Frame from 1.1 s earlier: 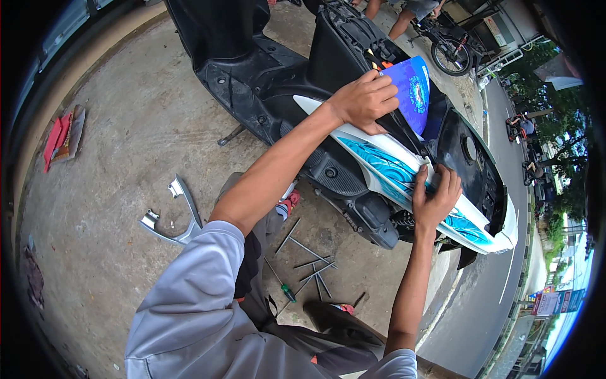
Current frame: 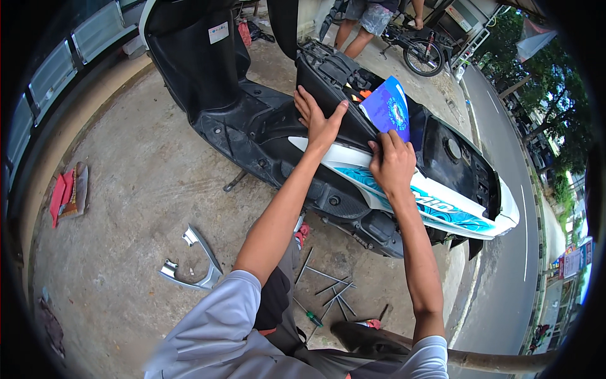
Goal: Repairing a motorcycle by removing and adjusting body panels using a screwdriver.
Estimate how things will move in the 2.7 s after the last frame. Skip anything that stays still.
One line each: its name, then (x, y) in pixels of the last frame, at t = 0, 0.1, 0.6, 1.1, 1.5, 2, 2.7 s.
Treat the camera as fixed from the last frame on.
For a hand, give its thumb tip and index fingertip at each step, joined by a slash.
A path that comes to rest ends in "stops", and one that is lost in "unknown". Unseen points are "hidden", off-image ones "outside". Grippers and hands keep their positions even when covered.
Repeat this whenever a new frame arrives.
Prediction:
white and turquoise Mio side body panel: (402, 192) (402, 192) (402, 192) (402, 192) (403, 188) (417, 190) (423, 192)
left hand: (347, 103)/(298, 90) (344, 95)/(296, 85) (308, 52)/(268, 40) (372, 155)/(372, 131) (449, 228)/(472, 198) (448, 223)/(470, 197) (477, 218)/(477, 199)
right hand: (377, 146)/(382, 144) (372, 143)/(376, 139) (338, 124)/(350, 125) (446, 195)/(451, 197) (478, 211)/(480, 233) (476, 204)/(482, 231) (486, 207)/(491, 221)

